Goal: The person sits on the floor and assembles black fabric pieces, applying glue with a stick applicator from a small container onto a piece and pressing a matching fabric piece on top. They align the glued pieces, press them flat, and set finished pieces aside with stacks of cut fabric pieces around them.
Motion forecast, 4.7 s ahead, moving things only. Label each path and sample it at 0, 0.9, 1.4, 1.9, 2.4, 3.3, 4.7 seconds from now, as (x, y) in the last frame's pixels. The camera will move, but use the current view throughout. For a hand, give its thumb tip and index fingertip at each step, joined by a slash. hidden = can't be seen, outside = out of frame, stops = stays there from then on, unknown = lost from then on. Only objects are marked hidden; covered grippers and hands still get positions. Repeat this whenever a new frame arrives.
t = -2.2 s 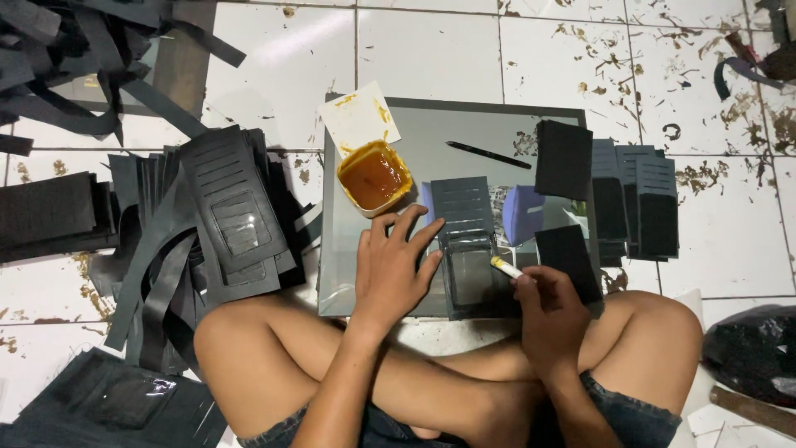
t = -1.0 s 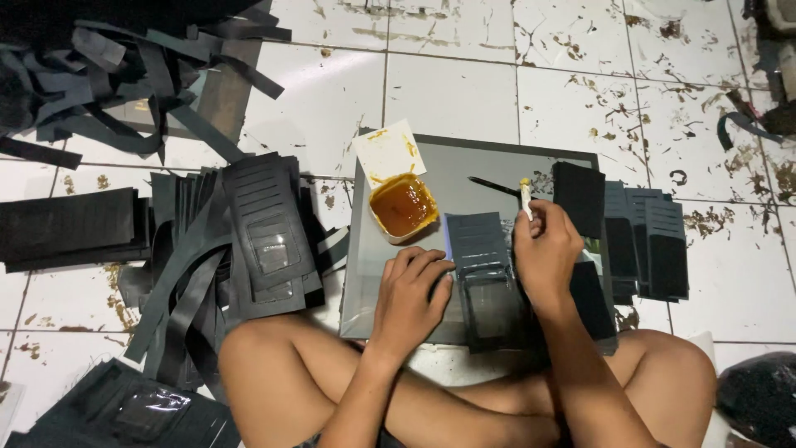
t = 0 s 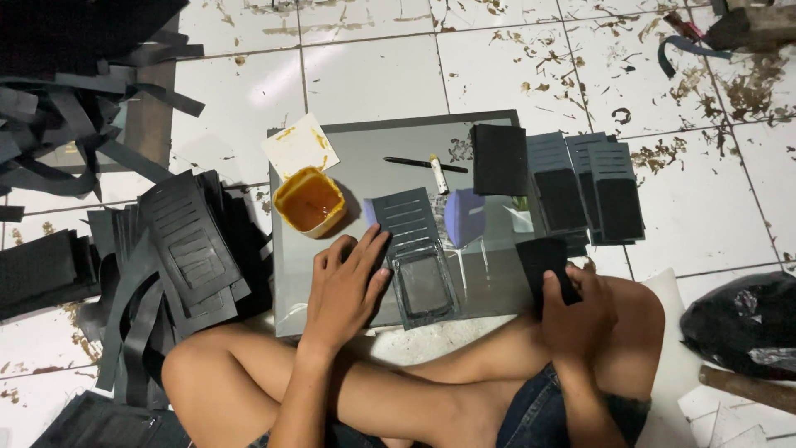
black rectangular fabric piece: (545, 269) (342, 353) (411, 349) (418, 309) (417, 286) stops
left hand: (387, 271)/(382, 234) (330, 352)/(346, 357) (388, 340)/(401, 356) (388, 313)/(391, 306) (383, 282)/(388, 288) (383, 279)/(377, 281) (386, 280)/(374, 263)
right hand: (552, 278)/(567, 273) (449, 340)/(465, 290) (460, 345)/(446, 324) (451, 309)/(448, 305) (445, 282)/(444, 282) (446, 277)/(448, 277) (439, 274)/(448, 264)

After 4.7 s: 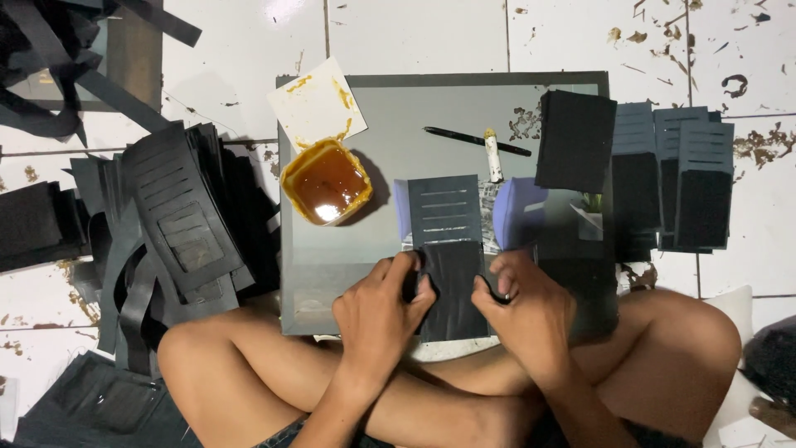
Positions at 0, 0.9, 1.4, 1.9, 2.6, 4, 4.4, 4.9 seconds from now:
left hand: (421, 283)/(409, 263) (420, 281)/(420, 251) (390, 271)/(418, 248) (398, 273)/(420, 250) (412, 275)/(413, 246) (436, 253)/(462, 233) (438, 247)/(464, 231) (422, 275)/(442, 262)
right hand: (483, 281)/(496, 272) (489, 282)/(475, 245) (441, 289)/(416, 267) (445, 363)/(419, 322) (468, 389)/(433, 341) (479, 352)/(466, 315) (446, 360)/(430, 302) (455, 424)/(452, 395)

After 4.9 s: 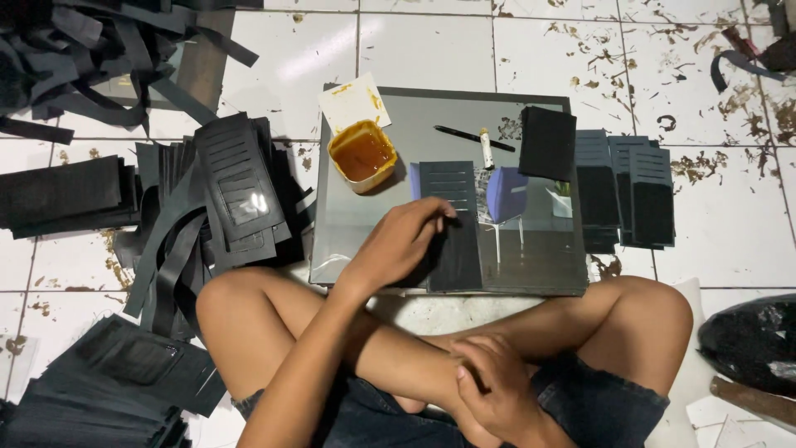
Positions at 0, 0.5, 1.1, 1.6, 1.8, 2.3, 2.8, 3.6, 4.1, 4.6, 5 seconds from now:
black rectangular fabric piece: (453, 251) (453, 251) (453, 251) (453, 251) (453, 251) (465, 260) (471, 256) (528, 304) (576, 345) (566, 345) (573, 354)
dark slotted wallet panel with window: (450, 224) (450, 224) (450, 224) (450, 224) (450, 224) (457, 234) (466, 232) (501, 292) (563, 324) (560, 312) (571, 319)
left hand: (433, 224)/(449, 216) (423, 240)/(435, 221) (411, 233)/(427, 220) (405, 229)/(424, 216) (407, 230)/(422, 208) (411, 254)/(426, 225) (436, 308)/(433, 283) (477, 303)/(486, 278) (482, 298)/(523, 280) (515, 309)/(521, 277) (521, 339)/(532, 287)
right hand: (457, 373)/(454, 345) (447, 255)/(443, 223) (460, 238)/(459, 211) (443, 257)/(430, 234) (444, 311)/(432, 278) (482, 310)/(494, 313) (476, 298)/(475, 284) (558, 347)/(542, 328) (557, 380)/(558, 366) (598, 403)/(595, 354) (574, 333)/(573, 318)

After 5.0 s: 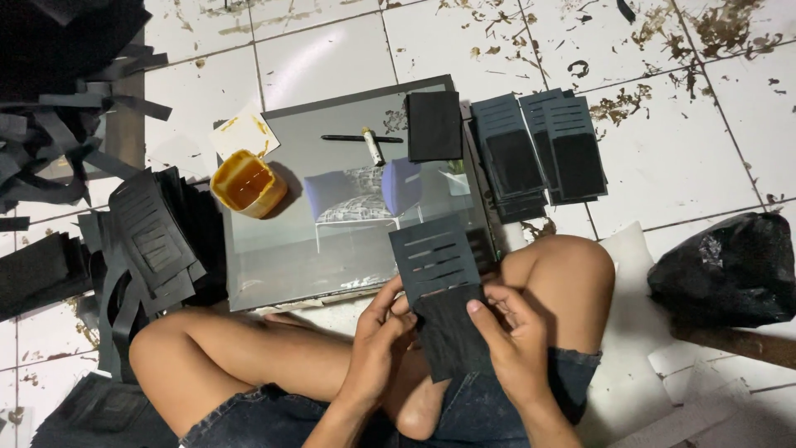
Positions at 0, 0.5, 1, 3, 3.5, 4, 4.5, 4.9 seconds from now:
black rectangular fabric piece: (453, 332) (455, 320) (535, 274) (542, 162) stops
dark slotted wallet panel with window: (444, 297) (446, 285) (534, 232) (532, 141) stops
dark slotted wallet panel with window: (152, 233) (152, 233) (152, 233) (152, 233) (152, 233) (114, 214) (66, 249) (274, 314)
left hand: (407, 326)/(418, 272) (421, 300)/(422, 265) (435, 286)/(439, 250) (221, 323)/(214, 264) (108, 262)/(78, 250) (114, 267)/(100, 253) (70, 293)/(71, 281) (267, 366)/(260, 349)
right hand: (473, 310)/(475, 294) (484, 317)/(483, 301) (574, 279)/(579, 263) unknown

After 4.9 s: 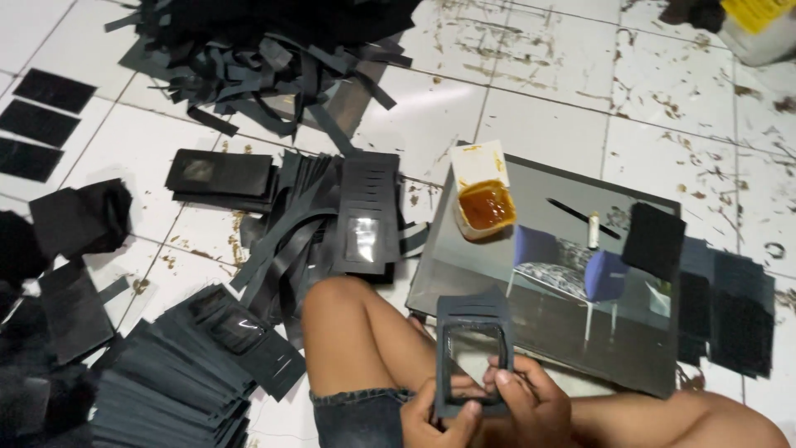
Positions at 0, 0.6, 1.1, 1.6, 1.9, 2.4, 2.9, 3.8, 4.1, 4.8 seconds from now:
white glue applicator stick: (593, 230) (593, 230) (593, 230) (604, 245) (623, 242) (560, 248) (502, 215) (535, 249) (614, 277) (592, 295)
dark slotted wallet panel with window: (473, 355) (562, 295) (562, 295) (557, 288) stops
left hand: (473, 407)/(467, 386) (518, 320)/(522, 301) (530, 315)/(535, 281) (532, 319)/(532, 280) (533, 318)/(530, 272) (528, 311)/(530, 268) (527, 302)/(528, 276) (529, 322)/(536, 272) (534, 319)/(537, 273) (533, 312)/(532, 272)
right hand: (503, 382)/(493, 366) (592, 348)/(599, 331) (567, 335)/(575, 312) (603, 254)/(608, 256) (626, 257)/(621, 258) (583, 260)/(569, 248) (502, 214)/(511, 210) (552, 236)/(542, 248) (627, 270)/(616, 279) (601, 299)/(601, 297)

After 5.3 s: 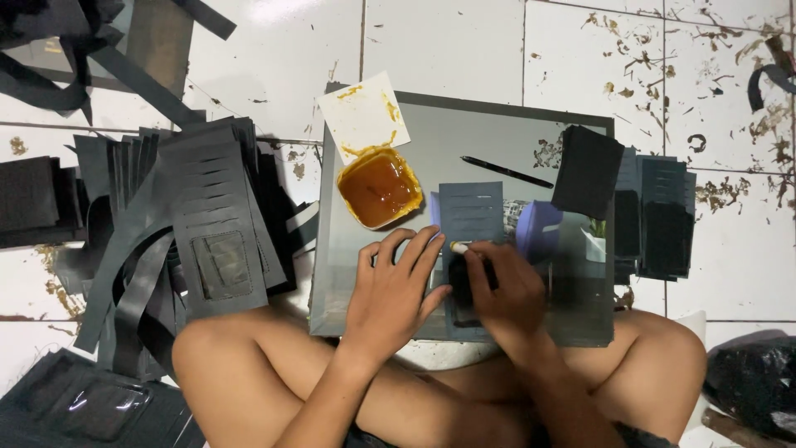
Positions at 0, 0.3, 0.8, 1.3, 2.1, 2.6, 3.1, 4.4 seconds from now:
white glue applicator stick: (470, 249) (491, 242) (421, 207) (423, 194) (484, 248) (476, 250) (469, 247) (513, 308)
left hand: (449, 289)/(443, 238) (449, 289)/(441, 237) (444, 291)/(443, 247) (450, 290)/(445, 244) (451, 286)/(452, 236) (453, 288)/(448, 230) (456, 290)/(446, 226) (444, 268)/(439, 226)
right hand: (468, 250)/(469, 247) (509, 242)/(507, 239) (423, 209)/(428, 194) (424, 189)/(427, 189) (491, 246)/(491, 244) (479, 245)/(477, 246) (471, 244)/(471, 245) (530, 311)/(535, 293)

